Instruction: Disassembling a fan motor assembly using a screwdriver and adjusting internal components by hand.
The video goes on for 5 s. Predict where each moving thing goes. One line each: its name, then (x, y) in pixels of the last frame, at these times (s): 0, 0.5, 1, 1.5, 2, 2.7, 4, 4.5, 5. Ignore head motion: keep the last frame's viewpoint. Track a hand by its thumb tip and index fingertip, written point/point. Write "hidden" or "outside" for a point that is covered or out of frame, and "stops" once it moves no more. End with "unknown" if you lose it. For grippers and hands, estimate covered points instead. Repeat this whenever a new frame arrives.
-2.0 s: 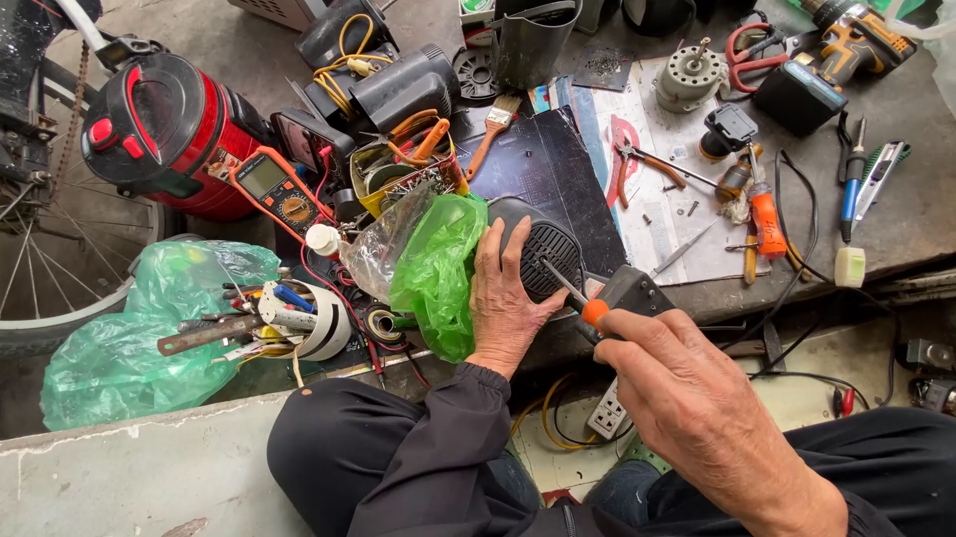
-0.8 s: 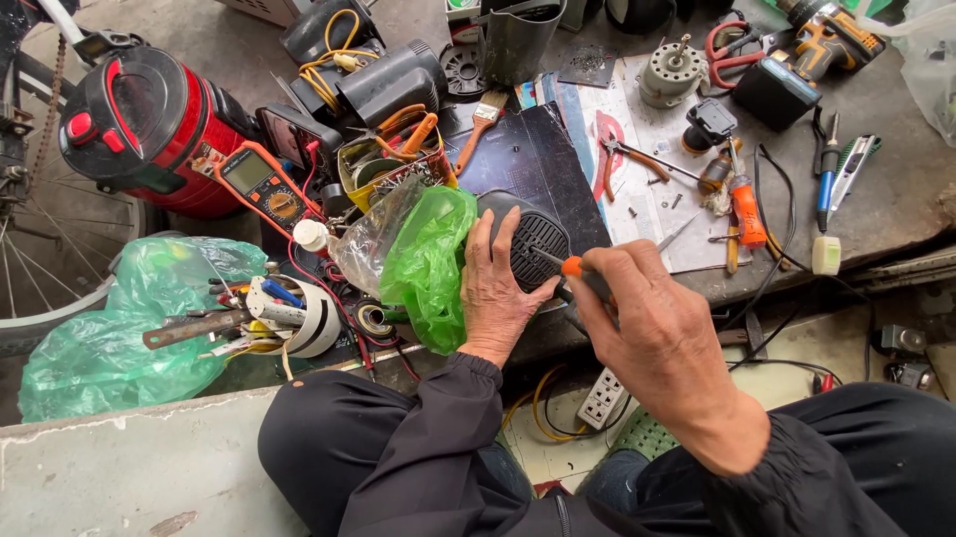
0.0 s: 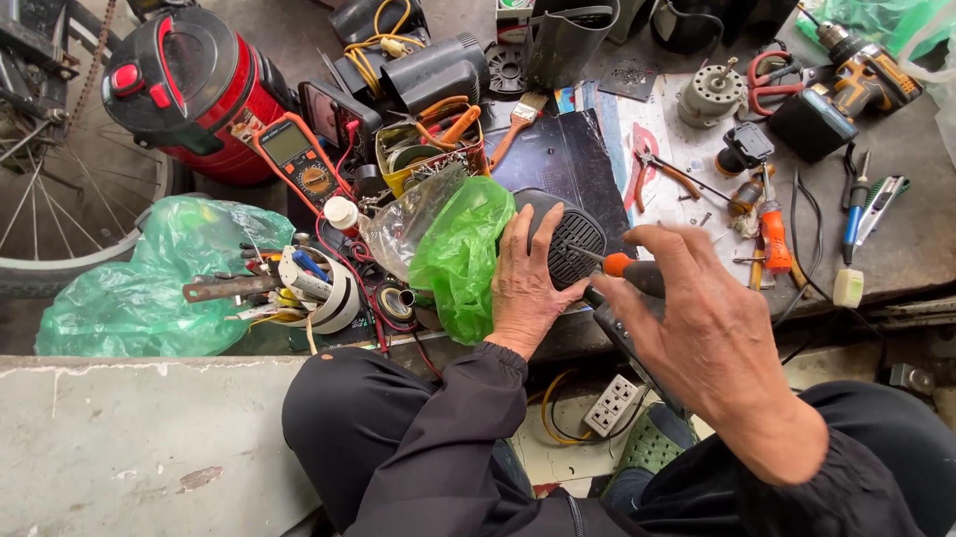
orange and black screwdriver: (617, 265) (619, 263) (622, 260) (638, 267) (658, 262) (669, 263) (650, 260) (648, 264) (641, 266)
black fan motor assembly with base: (592, 274) (594, 270) (598, 267) (607, 274) stops
left hand: (585, 278)/(557, 211) (584, 276)/(560, 206) (588, 278)/(562, 206) (596, 281)/(575, 208) (605, 277)/(581, 202) stops
right hand: (605, 286)/(635, 235) (624, 266)/(643, 259) (621, 270)/(654, 232) (647, 294)/(653, 251) (657, 263)/(690, 254) (660, 272)/(692, 240) (642, 282)/(677, 227) (654, 270)/(671, 260) (636, 262)/(665, 260)

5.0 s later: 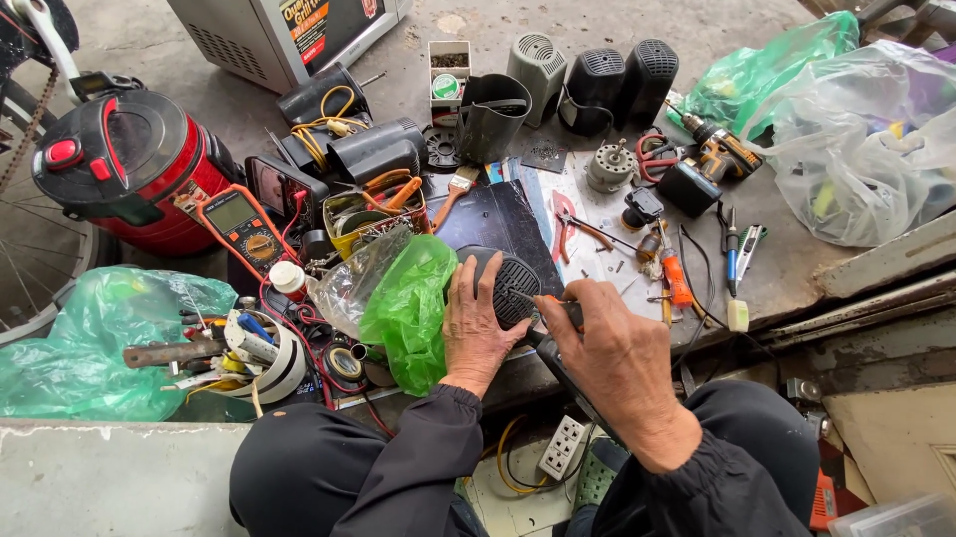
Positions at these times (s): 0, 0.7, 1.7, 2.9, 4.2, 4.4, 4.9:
right hand: (545, 301)/(567, 298) (552, 300)/(567, 289) (556, 301)/(566, 279) (551, 318)/(561, 274) (549, 293)/(581, 278) (555, 294)/(569, 282) (552, 299)/(576, 275)

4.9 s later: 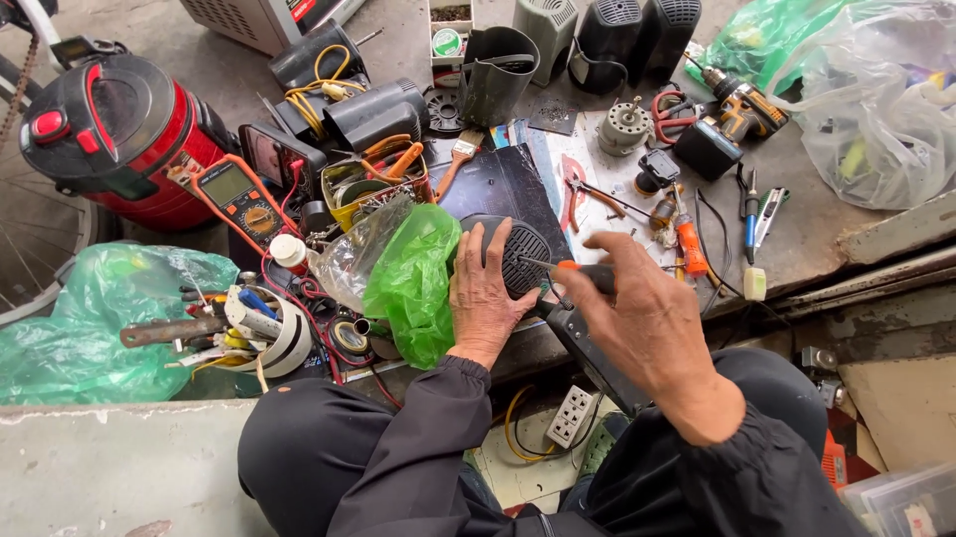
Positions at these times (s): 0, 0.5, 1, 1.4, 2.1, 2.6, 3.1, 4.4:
orange and black screwdriver: (569, 270) (591, 248) (605, 243) (601, 245) (605, 246) (603, 246) (602, 247) (621, 240)
right hand: (562, 271)/(587, 245) (576, 252)/(588, 238) (590, 247)/(613, 228) (583, 266)/(600, 219) (588, 255)/(619, 226) (594, 249)/(609, 235) (586, 251)/(609, 224) (610, 234)/(634, 227)

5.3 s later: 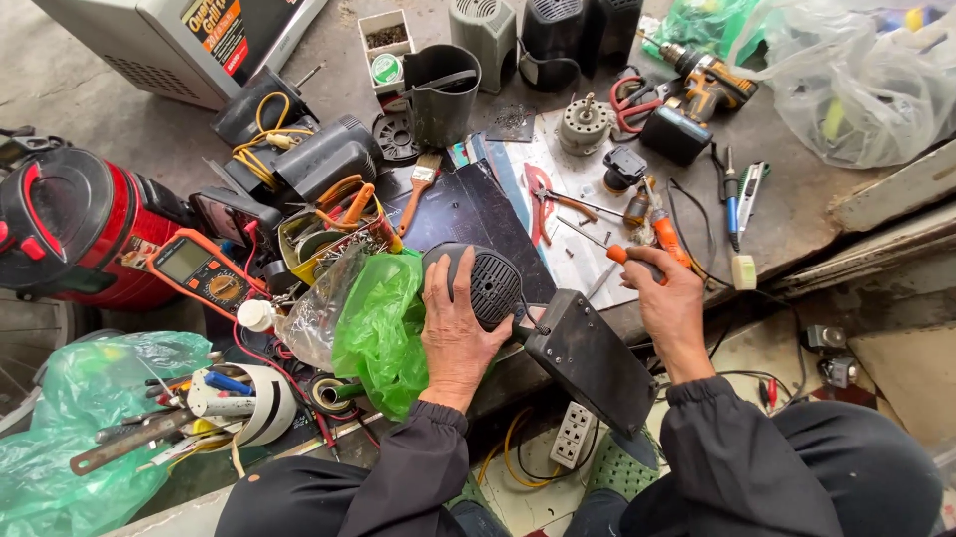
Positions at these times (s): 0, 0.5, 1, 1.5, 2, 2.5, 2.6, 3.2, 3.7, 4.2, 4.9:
orange and black screwdriver: (617, 255) (572, 272) stops
black fan motor assembly with base: (530, 316) (521, 314) (523, 321) (524, 322) (499, 307) (502, 296) (495, 297) (516, 300) (525, 303) (514, 251) (528, 245)
bright green plastic bag: (379, 328) (379, 328) (379, 328) (379, 328) (379, 328) (395, 346) (398, 349) (384, 348) stops
left hand: (508, 320)/(469, 250) (504, 320)/(460, 254) (502, 323)/(462, 258) (483, 301)/(453, 258) (398, 302)/(391, 294) (428, 306)/(444, 320) (391, 312)/(423, 323) (436, 285)/(459, 306) (441, 267)/(459, 286) (550, 216)/(480, 192) (552, 207)/(476, 192)
right hand: (628, 267)/(630, 248) (539, 354)/(580, 274) (534, 375)/(566, 289) (520, 372)/(564, 286) (476, 329)/(501, 256) (485, 304)/(515, 234) (487, 304)/(518, 235) (502, 285)/(541, 236) (559, 246)/(560, 238) (576, 231)/(540, 233) (598, 213)/(560, 208)

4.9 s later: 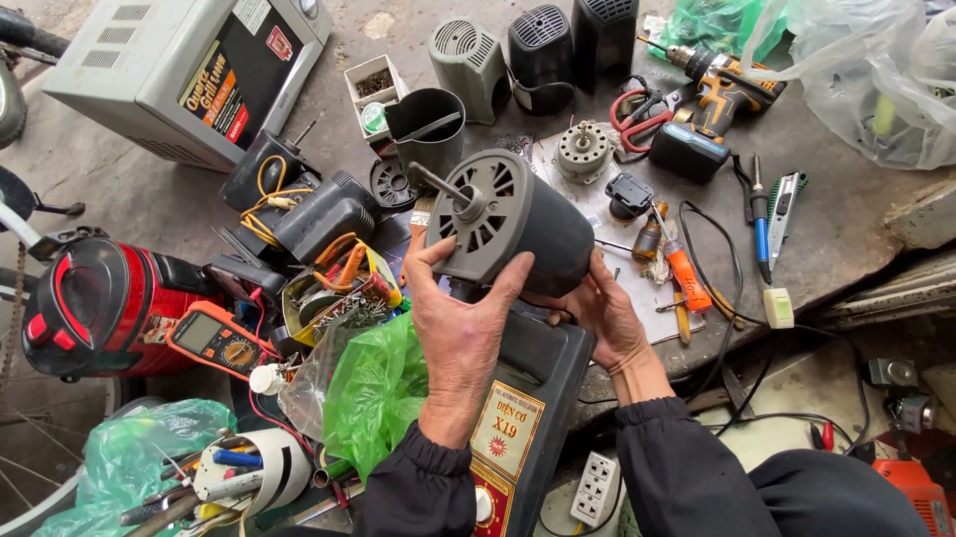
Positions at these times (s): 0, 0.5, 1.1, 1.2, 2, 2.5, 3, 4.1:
black fan motor assembly with base: (520, 291) (527, 284) (501, 338) (500, 339) (530, 355) (580, 412) (611, 421) (615, 414)
left hand: (534, 259)/(456, 243) (381, 279)/(419, 253) (421, 354)/(484, 315) (425, 354)/(483, 313) (409, 363)/(480, 311) (427, 420)/(483, 400) (475, 465)/(519, 437) (527, 491)/(507, 452)
right hand: (601, 247)/(559, 243) (589, 212)/(602, 153) (450, 345)/(479, 258) (445, 353)/(475, 268) (563, 462)/(636, 311) (672, 507)/(625, 337) (653, 458)/(558, 385) (693, 436)/(580, 383)

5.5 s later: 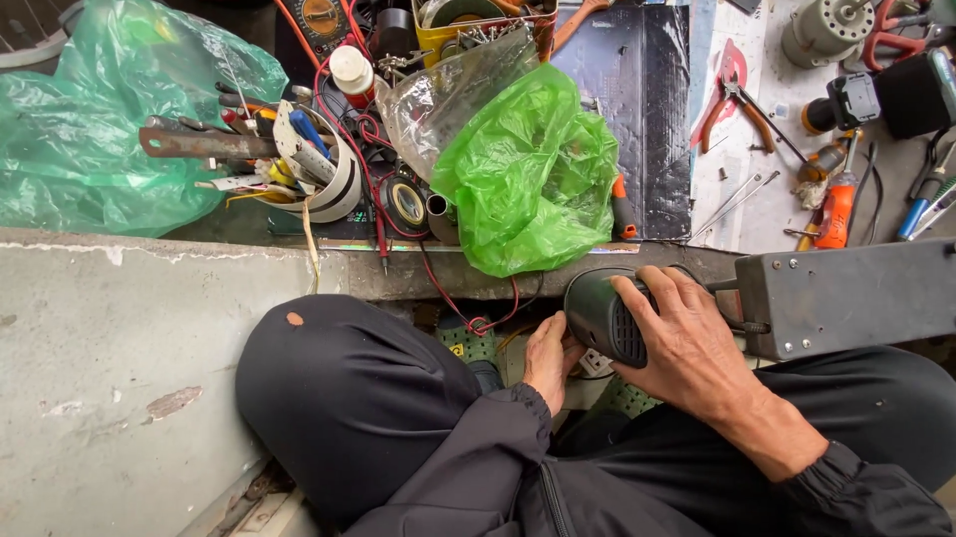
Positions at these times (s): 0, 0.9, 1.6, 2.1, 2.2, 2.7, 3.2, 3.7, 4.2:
black fan motor assembly with base: (739, 306) (748, 317) (766, 325) (736, 329) (732, 327) (734, 311) (733, 339) (743, 325) (718, 300)
left hand: (564, 309)/(570, 309) (566, 305)/(585, 302) (613, 338)/(577, 305) (634, 341)/(638, 328) (636, 341)/(641, 327) (695, 384)/(710, 284) (683, 384)/(699, 295) (684, 378)/(692, 283) (681, 399)/(644, 286)
right hand: (617, 361)/(616, 273) (624, 381)/(611, 292) (621, 407)/(648, 302) (678, 364)/(654, 353) (680, 353)/(648, 338) (663, 339)/(644, 335) (638, 300)/(620, 296) (645, 305)/(625, 296) (646, 330)/(626, 325)

